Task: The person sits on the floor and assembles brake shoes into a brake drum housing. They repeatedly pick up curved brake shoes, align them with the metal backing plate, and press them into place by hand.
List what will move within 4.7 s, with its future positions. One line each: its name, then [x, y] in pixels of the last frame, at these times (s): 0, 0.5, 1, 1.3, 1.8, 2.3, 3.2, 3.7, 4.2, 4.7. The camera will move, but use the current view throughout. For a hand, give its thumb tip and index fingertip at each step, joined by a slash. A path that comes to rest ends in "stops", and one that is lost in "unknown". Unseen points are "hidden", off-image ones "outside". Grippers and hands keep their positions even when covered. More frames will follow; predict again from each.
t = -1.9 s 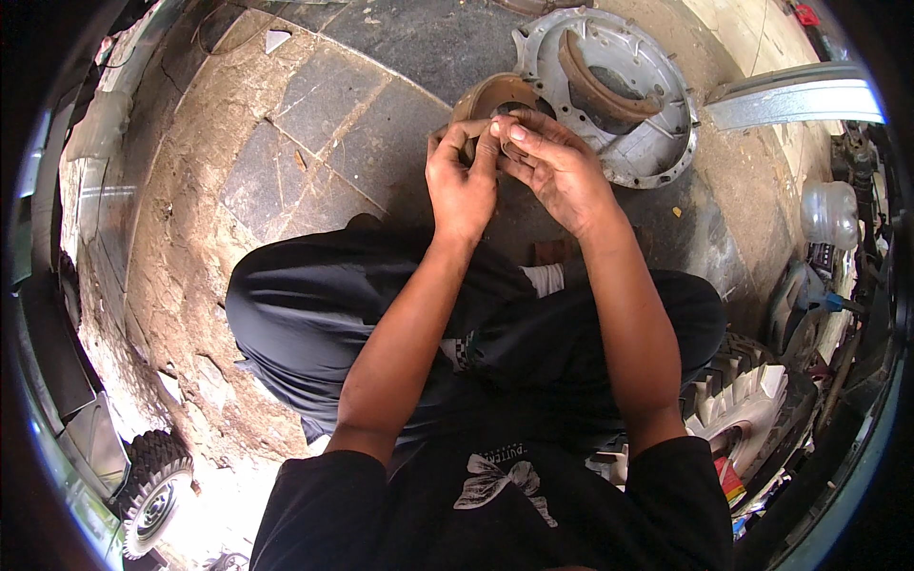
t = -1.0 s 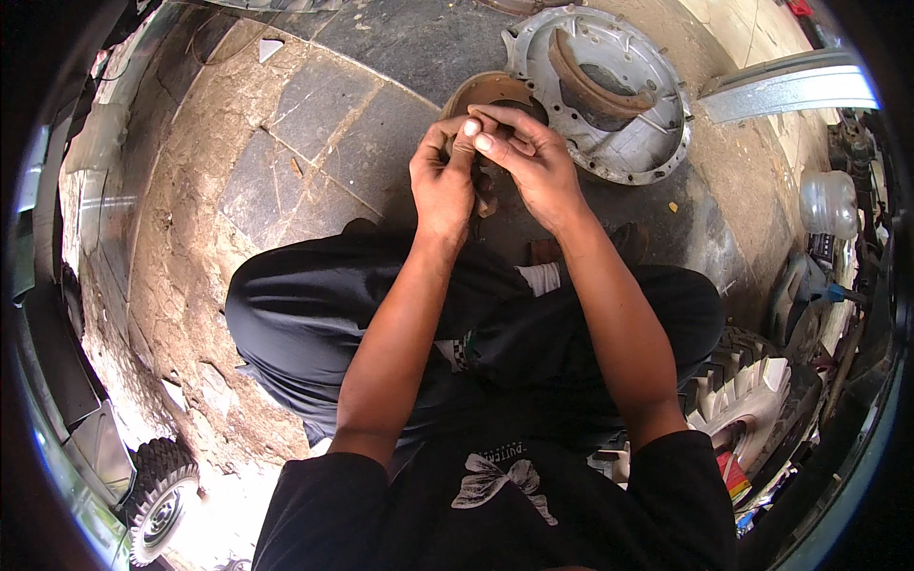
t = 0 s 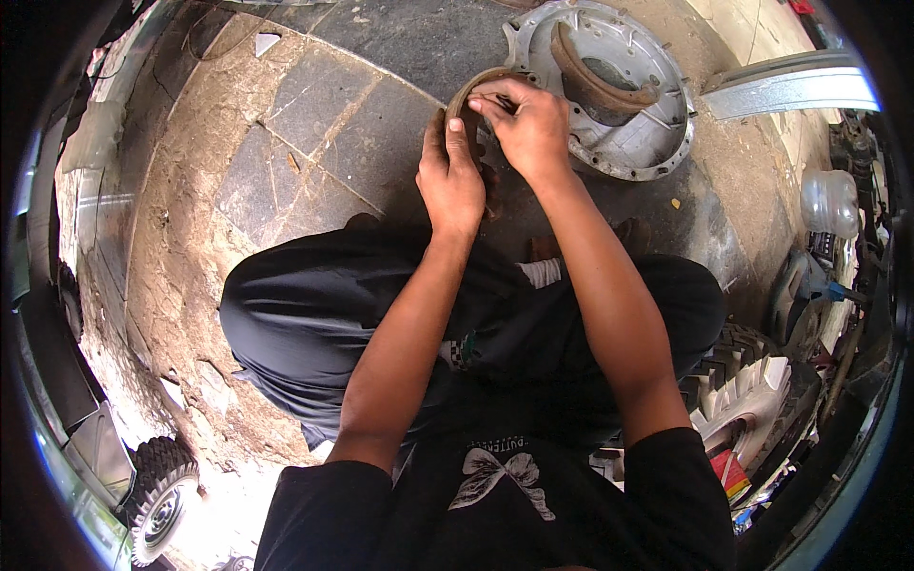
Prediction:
rusty curved brake shoe: [461, 103] [462, 107] [462, 108] [468, 115] [472, 115] stops
left hand: [451, 119]/[444, 116] [441, 123]/[453, 126] [436, 127]/[457, 129] [445, 127]/[467, 130] [446, 127]/[459, 130] [453, 126]/[463, 132] [448, 129]/[457, 127] [449, 126]/[464, 130] stops
right hand: [480, 97]/[487, 88] [473, 99]/[478, 90] [480, 100]/[482, 93] [484, 112]/[485, 104] [495, 107]/[499, 100] [492, 110]/[494, 101] [506, 110]/[505, 102] [495, 111]/[493, 104] [499, 111]/[498, 101] [504, 112]/[504, 103]

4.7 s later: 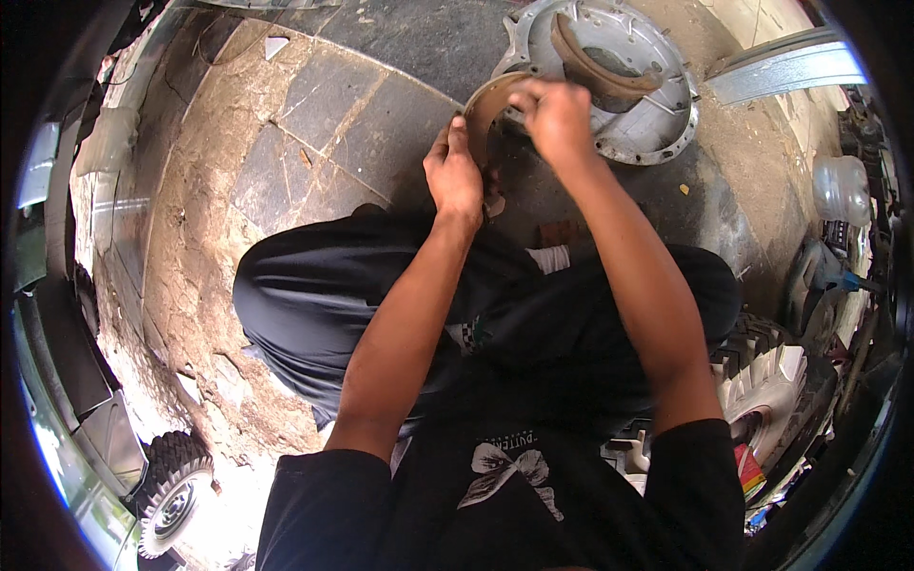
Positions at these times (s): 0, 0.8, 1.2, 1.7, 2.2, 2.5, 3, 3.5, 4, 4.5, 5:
rusty curved brake shoe: [480, 107] [475, 111] [477, 104] [459, 64] [427, 60] [435, 66] [474, 116] [477, 115] [463, 98] [479, 112] [478, 114]
small piece of sandpaper: hidden hidden [480, 128] [657, 119] [621, 106] [613, 104] [598, 105] [600, 108] [593, 108] stops
left hand: [453, 116]/[470, 120] [445, 122]/[470, 128] [445, 123]/[474, 133] [410, 104]/[448, 105] [381, 119]/[426, 112] [393, 122]/[436, 118] [436, 147]/[462, 140] [432, 151]/[455, 140] [469, 137]/[444, 90] [490, 150]/[474, 124] [466, 148]/[474, 140]
right hand: [506, 101]/[505, 92] [489, 119]/[485, 111] [484, 122]/[483, 113] [658, 124]/[653, 113] [629, 110]/[622, 101] [621, 112]/[613, 101] [611, 111]/[603, 102] [610, 112]/[600, 104] [606, 111]/[597, 103] stops

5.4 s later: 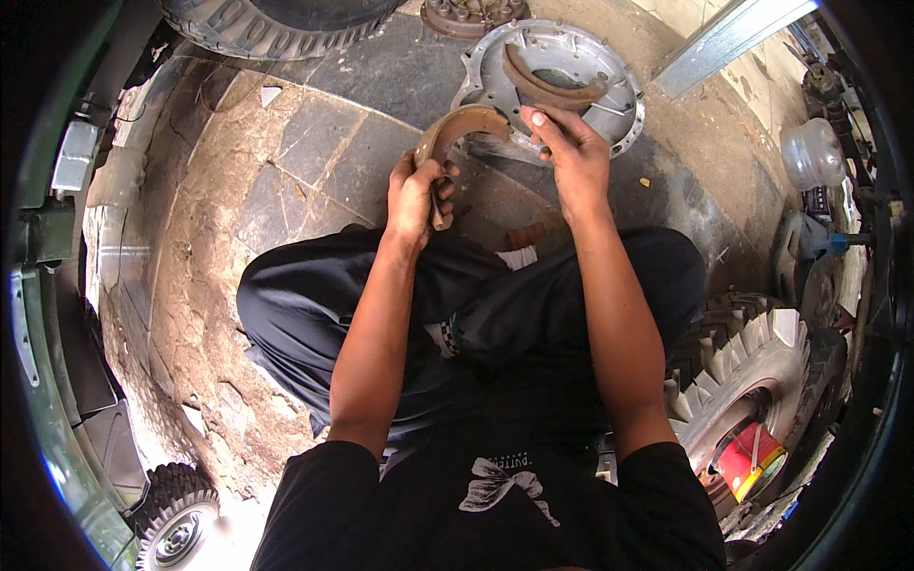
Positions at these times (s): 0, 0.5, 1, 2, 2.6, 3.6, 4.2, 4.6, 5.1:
rusty curved brake shoe: [438, 137] [430, 136] [430, 143] [438, 155] stops
small piece of sandpaper: [526, 114] [524, 114] [520, 119] [462, 139] [473, 144] [494, 139] [488, 140] [489, 141] [496, 133]
left hand: [439, 168]/[439, 153] [430, 165]/[429, 162] [410, 149]/[430, 164] [415, 165]/[440, 180] stops
right hand: [536, 113]/[529, 111] [529, 115]/[530, 112] [524, 120]/[527, 115] [465, 137]/[469, 127] [472, 140]/[478, 134] [490, 138]/[493, 132] [488, 139]/[492, 132] [491, 139]/[494, 134] [495, 132]/[496, 122]

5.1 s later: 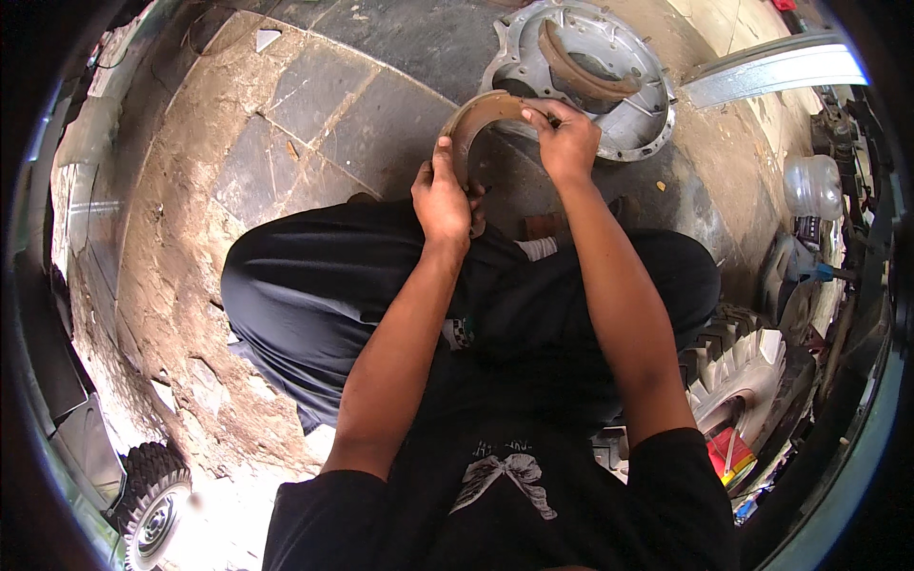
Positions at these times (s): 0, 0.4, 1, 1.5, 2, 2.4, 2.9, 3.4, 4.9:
rusty curved brake shoe: [463, 126] [459, 129] [448, 122] [473, 114] [415, 148] [391, 132] [481, 110] [480, 93] [507, 78]
small piece of sandpaper: [527, 110] [507, 102] [557, 79] [533, 93] [476, 115] [480, 101] [601, 61] [590, 46] [574, 47]
left hand: [436, 134]/[458, 156] [438, 137]/[459, 159] [421, 131]/[450, 146] [428, 111]/[449, 107] [376, 84]/[354, 86] [330, 92]/[313, 98] [450, 77]/[432, 75] [452, 74]/[439, 76] [502, 96]/[490, 75]
right hand: [526, 109]/[529, 99] [519, 110]/[510, 102] [552, 82]/[558, 74] [532, 91]/[531, 91] [484, 112]/[473, 111] [485, 98]/[479, 90] [608, 64]/[606, 59] [595, 46]/[593, 42] [578, 46]/[577, 43]

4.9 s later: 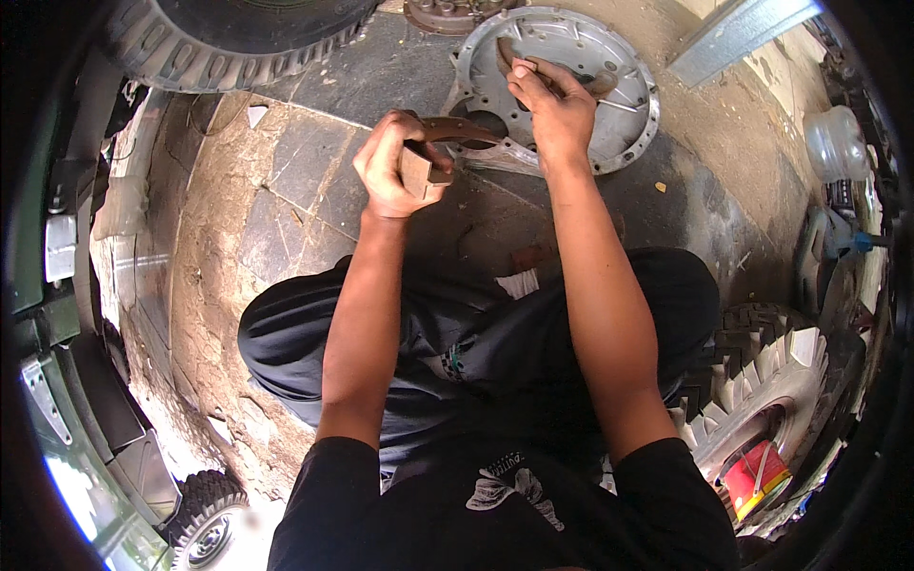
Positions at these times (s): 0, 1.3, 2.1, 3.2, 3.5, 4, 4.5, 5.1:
rusty curved brake shoe: [440, 130] [446, 129] [401, 160] [308, 213] [374, 211] [492, 231] [497, 219] [478, 232]
small piece of sandpaper: [517, 67] [477, 124] [503, 79] [527, 144] [533, 146] [605, 128] [605, 144] [511, 164]
left hand: [442, 147]/[419, 134] [464, 169]/[434, 144] [357, 156]/[347, 151] [199, 227]/[217, 222] [239, 170]/[269, 167] [386, 160]/[405, 150] [391, 166]/[451, 137] [423, 179]/[463, 169]
right hand: [519, 66]/[521, 62] [481, 131]/[485, 119] [501, 81]/[505, 76] [536, 148]/[534, 135] [545, 146]/[537, 129] [637, 134]/[612, 127] [626, 145]/[611, 133] [527, 164]/[517, 158]

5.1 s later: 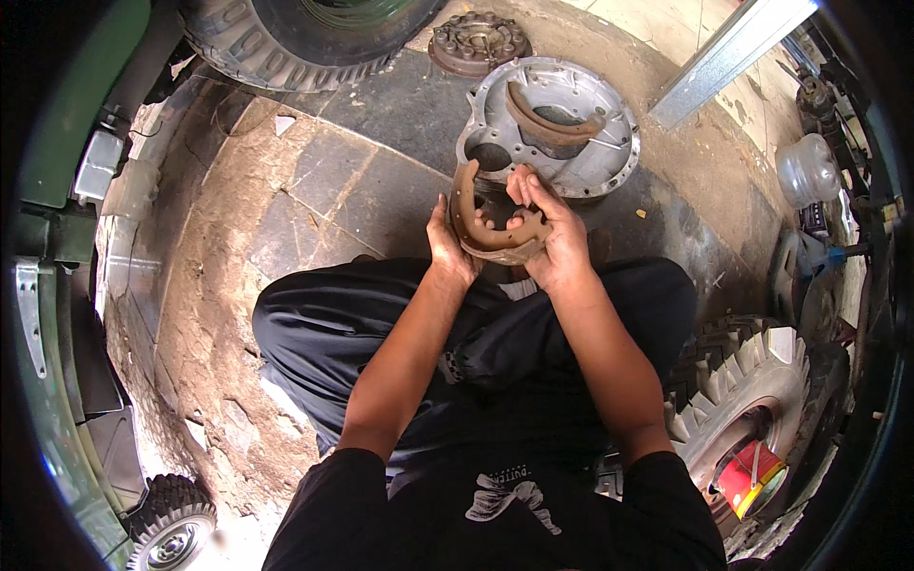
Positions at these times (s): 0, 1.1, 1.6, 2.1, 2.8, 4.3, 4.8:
rusty curved brake shoe: [486, 240] [492, 236] [499, 234] [504, 238] [499, 247] [499, 243] [494, 231]
small piece of sandpaper: [520, 177] [499, 158] [474, 164] [475, 165] [473, 178] [468, 174] [509, 138]
left hand: [438, 194]/[473, 189] [448, 176]/[469, 186] [454, 175]/[469, 187] [457, 177]/[471, 192] [452, 178]/[464, 192] [452, 184]/[466, 191] [441, 179]/[473, 187]
right hand: [533, 177]/[524, 174] [501, 157]/[503, 151] [474, 163]/[477, 155] [475, 163]/[481, 159] [472, 177]/[480, 175] [469, 171]/[474, 167] [509, 139]/[513, 133]

